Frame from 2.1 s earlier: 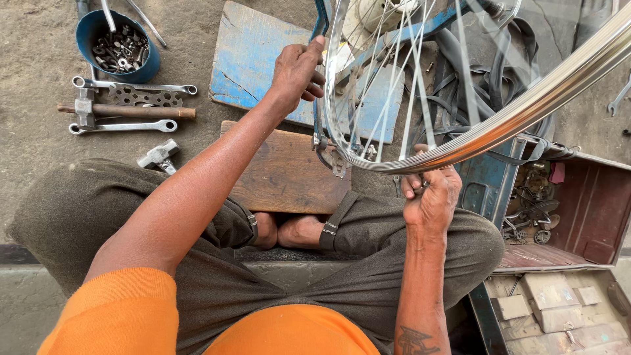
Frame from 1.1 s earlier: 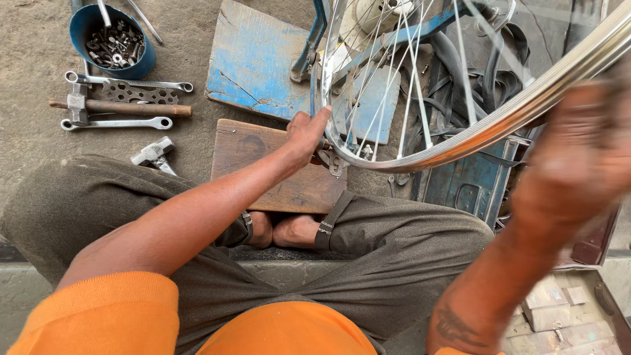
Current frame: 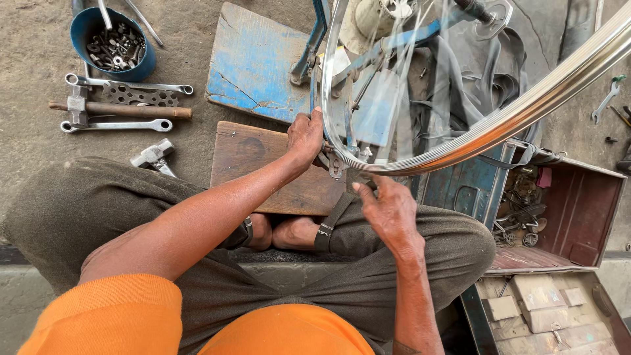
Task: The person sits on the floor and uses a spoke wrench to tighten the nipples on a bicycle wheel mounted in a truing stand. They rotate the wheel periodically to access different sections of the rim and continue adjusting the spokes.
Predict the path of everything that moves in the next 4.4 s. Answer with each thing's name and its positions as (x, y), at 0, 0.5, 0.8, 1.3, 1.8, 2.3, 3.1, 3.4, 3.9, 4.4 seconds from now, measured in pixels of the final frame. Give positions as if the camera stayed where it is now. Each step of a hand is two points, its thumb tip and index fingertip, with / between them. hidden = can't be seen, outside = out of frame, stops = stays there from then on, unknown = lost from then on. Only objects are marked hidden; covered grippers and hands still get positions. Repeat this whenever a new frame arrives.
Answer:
right hand: (357, 188)/(365, 178) (367, 178)/(378, 169) (367, 180)/(379, 163) (365, 179)/(380, 158) (367, 178)/(379, 160) (370, 180)/(382, 159) (365, 179)/(376, 159) (359, 174)/(370, 154) (361, 178)/(372, 158) (362, 178)/(371, 159)

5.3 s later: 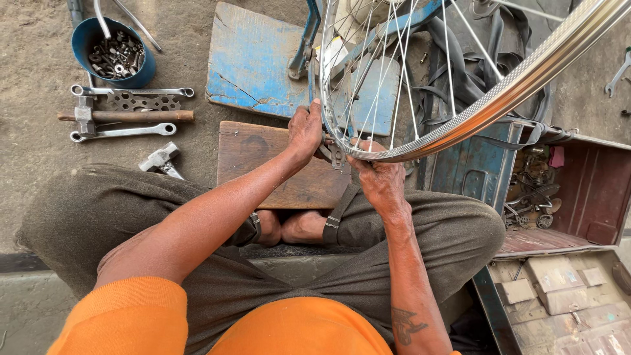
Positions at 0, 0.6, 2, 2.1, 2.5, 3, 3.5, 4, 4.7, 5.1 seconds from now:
ring-shaped metal spoke wrench: hidden (431, 186) hidden hidden hidden hidden (397, 185) (399, 142) (371, 121) (364, 116)
left hand: (316, 102)/(318, 119) (317, 99)/(318, 117) (316, 99)/(317, 117) (316, 100)/(317, 118) (317, 98)/(318, 117) (318, 99)/(317, 118) (371, 73)/(354, 52) (368, 93)/(356, 61) (373, 99)/(357, 77) (374, 97)/(355, 75)
right hand: (348, 157)/(351, 145) (399, 170)/(412, 154) (357, 162)/(367, 143) (360, 160)/(365, 145) (365, 157)/(363, 153) (375, 161)/(378, 150) (395, 162)/(392, 158) (400, 154)/(411, 131) (380, 126)/(382, 110) (369, 123)/(377, 104)

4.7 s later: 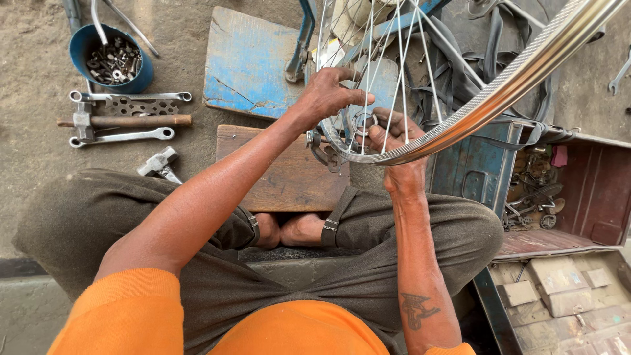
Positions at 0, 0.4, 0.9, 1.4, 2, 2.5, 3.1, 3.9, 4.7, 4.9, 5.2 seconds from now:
ring-shaped metal spoke wrench: (366, 122) (358, 118) (354, 132) (356, 125) (351, 131) (349, 135) (352, 134) (360, 143) (371, 127) (383, 126) (375, 123)
left hand: (368, 101)/(352, 80) (368, 99)/(350, 78) (368, 99)/(349, 79) (369, 99)/(349, 81) (366, 99)/(348, 80) (366, 102)/(348, 81) (367, 104)/(362, 107) (361, 144)/(354, 130) (355, 80)/(335, 69) (381, 98)/(360, 76) (391, 94)/(368, 90)
right hand: (374, 128)/(377, 112) (363, 125)/(371, 105) (362, 136)/(364, 123) (369, 124)/(368, 114) (348, 127)/(358, 120) (357, 128)/(351, 114) (363, 128)/(361, 118) (376, 147)/(376, 131) (377, 126)/(386, 112) (385, 127)/(396, 113) (381, 130)/(391, 117)

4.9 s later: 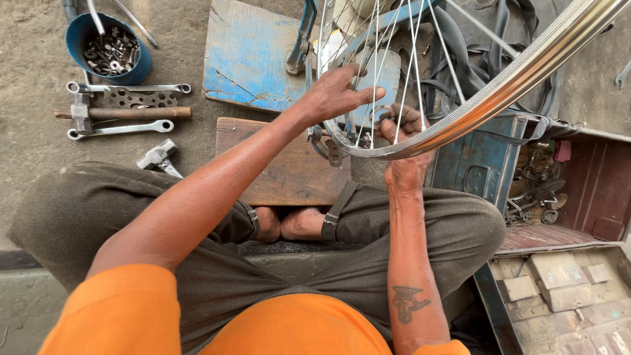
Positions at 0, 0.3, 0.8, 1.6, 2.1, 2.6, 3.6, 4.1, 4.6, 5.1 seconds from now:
silver spoked bicycle wheel: (432, 47) (431, 46) (436, 44) (433, 40) (431, 42) (430, 39) (423, 40) (425, 34) outside (429, 24)
ring-shaped metal spoke wrench: (385, 122) (377, 119) (379, 123) (383, 124) (380, 123) (381, 123) (422, 181) hidden hidden hidden
left hand: (384, 93)/(362, 70) (394, 90)/(370, 85) (357, 100)/(343, 66) (426, 71)/(384, 93) (322, 43)/(316, 50) (314, 24)/(316, 38) (292, 106)/(300, 128) (311, 99)/(320, 122) (310, 104)/(311, 116) (318, 112)/(315, 124)
right hand: (386, 123)/(398, 109) (382, 126)/(393, 113) (383, 127)/(394, 116) (385, 126)/(395, 116) (386, 126)/(397, 117) (388, 125)/(397, 116) (429, 141)/(427, 142) (528, 111)/(503, 89) (577, 72)/(541, 68) (351, 198)/(349, 193)

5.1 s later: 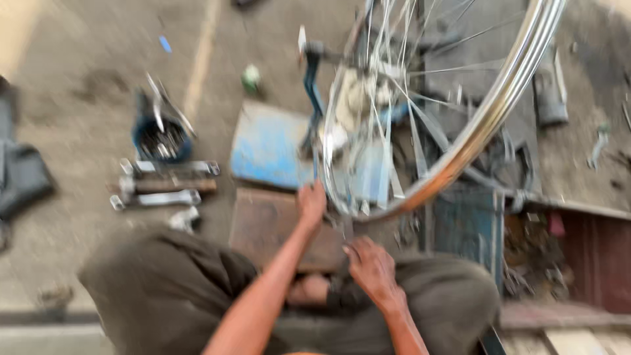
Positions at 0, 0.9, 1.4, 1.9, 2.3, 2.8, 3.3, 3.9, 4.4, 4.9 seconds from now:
silver spoked bicycle wheel: (429, 84) (429, 84) (429, 84) (429, 84) (429, 84) (429, 84) (429, 84) (384, 113) stops
right hand: (348, 247)/(346, 243) (335, 236)/(339, 229) (336, 234)/(339, 228) (336, 233)/(338, 227) (336, 232)/(339, 226) (339, 231)/(343, 226) (343, 227)/(348, 221) (345, 217)/(355, 199) (340, 212)/(348, 196) (342, 207)/(341, 199)

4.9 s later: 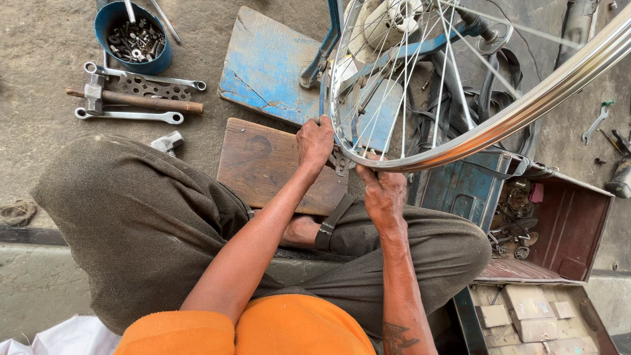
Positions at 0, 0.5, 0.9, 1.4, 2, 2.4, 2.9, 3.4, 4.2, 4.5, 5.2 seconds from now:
silver spoked bicycle wheel: (448, 59) (446, 64) (446, 66) (447, 69) (451, 72) (453, 72) (453, 73) (450, 70) stops
right hand: (359, 165)/(360, 155) (415, 172)/(430, 159) (413, 168)/(423, 155) (419, 165)/(413, 161) (369, 169)/(372, 157) (357, 167)/(364, 153) (369, 171)/(373, 159) (376, 174)/(376, 172) (388, 136)/(395, 125) (380, 139)/(385, 129) (376, 143)/(378, 133)

